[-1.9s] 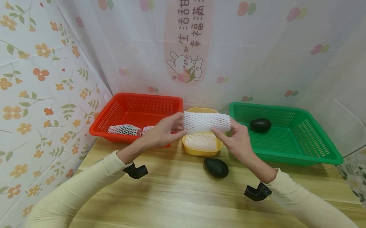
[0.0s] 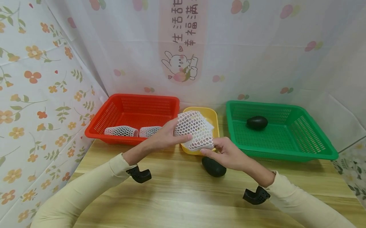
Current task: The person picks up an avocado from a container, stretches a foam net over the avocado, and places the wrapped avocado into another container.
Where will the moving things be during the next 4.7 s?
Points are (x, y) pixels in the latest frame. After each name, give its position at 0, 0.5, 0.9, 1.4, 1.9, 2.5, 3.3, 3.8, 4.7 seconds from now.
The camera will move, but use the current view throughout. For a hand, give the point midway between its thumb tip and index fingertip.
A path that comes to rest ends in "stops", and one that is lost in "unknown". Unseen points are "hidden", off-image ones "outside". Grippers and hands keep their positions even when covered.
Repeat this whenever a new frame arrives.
white foam net sleeve: (194, 130) (197, 127) (195, 132) (189, 125) (185, 123) (185, 125) stops
left hand: (194, 129) (193, 134) (194, 136) (190, 129) (186, 126) stops
right hand: (202, 148) (208, 131) (205, 138) (209, 145) (216, 141) (212, 159) (214, 162) (215, 166) (213, 168)

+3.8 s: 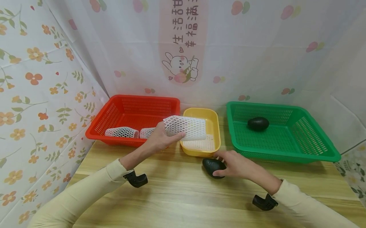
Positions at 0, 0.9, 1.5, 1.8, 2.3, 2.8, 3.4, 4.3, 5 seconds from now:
white foam net sleeve: (185, 127) (184, 128) (184, 128) (184, 128) (186, 130) (187, 130) (188, 132) (190, 133) (190, 136)
dark green avocado: (214, 168) (212, 169) (217, 162) (219, 147) (218, 133) (216, 133) (213, 133) (206, 135) (203, 138)
left hand: (185, 129) (185, 130) (184, 130) (184, 130) (185, 132) (186, 134) (188, 136) (191, 138) (194, 140)
right hand: (215, 167) (214, 170) (219, 163) (222, 149) (221, 134) (219, 134) (215, 133) (213, 135) (212, 136)

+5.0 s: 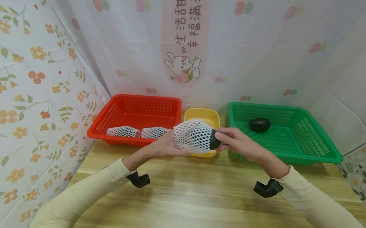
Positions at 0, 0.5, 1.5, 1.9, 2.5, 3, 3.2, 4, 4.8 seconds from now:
dark green avocado: (206, 138) (204, 139) (202, 139) (202, 139) (198, 139) (199, 135) stops
right hand: (214, 136) (212, 139) (214, 136) (214, 138) (211, 140) (212, 138) (210, 139) (210, 138) (205, 135)

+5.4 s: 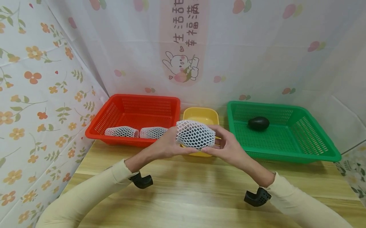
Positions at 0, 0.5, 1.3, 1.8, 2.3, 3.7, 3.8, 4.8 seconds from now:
white foam net sleeve: (196, 135) (197, 135) (197, 136) (198, 135) (199, 138) (196, 138) (193, 137) (163, 125)
dark green avocado: (196, 136) (199, 135) (200, 136) (200, 136) (199, 139) (196, 138) (193, 137) (162, 125)
left hand: (198, 139) (191, 128) (195, 137) (197, 134) (203, 142) (200, 140) (197, 139) (168, 126)
right hand: (205, 139) (208, 139) (207, 139) (208, 139) (206, 141) (203, 141) (204, 140) (234, 138)

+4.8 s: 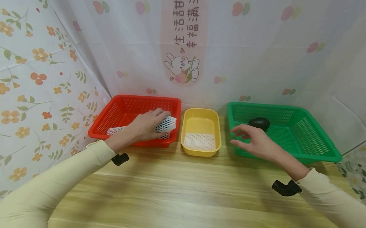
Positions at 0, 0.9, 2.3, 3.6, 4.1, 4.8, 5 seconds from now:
white foam net sleeve: (164, 125) (154, 115) (163, 115) (166, 119) (165, 120) (160, 116) (160, 116)
dark green avocado: (163, 125) (153, 115) (161, 115) (165, 119) (164, 121) (161, 116) (161, 116)
left hand: (169, 126) (158, 119) (167, 118) (171, 120) (170, 122) (177, 119) (184, 118)
right hand: (234, 138) (255, 137) (266, 129) (265, 129) (265, 126) (267, 121) (267, 120)

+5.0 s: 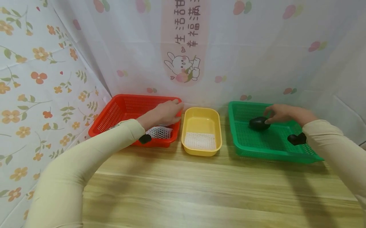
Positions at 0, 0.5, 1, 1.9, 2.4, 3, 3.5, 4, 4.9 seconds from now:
dark green avocado: (260, 124) (260, 124) (260, 124) (258, 124) (257, 124) (262, 119) (263, 115) (261, 112) (242, 115)
left hand: (185, 117) (198, 149) (197, 152) stops
right hand: (268, 120) (265, 120) (265, 120) (261, 124) (261, 125) (264, 121) (265, 117) (262, 113) (242, 117)

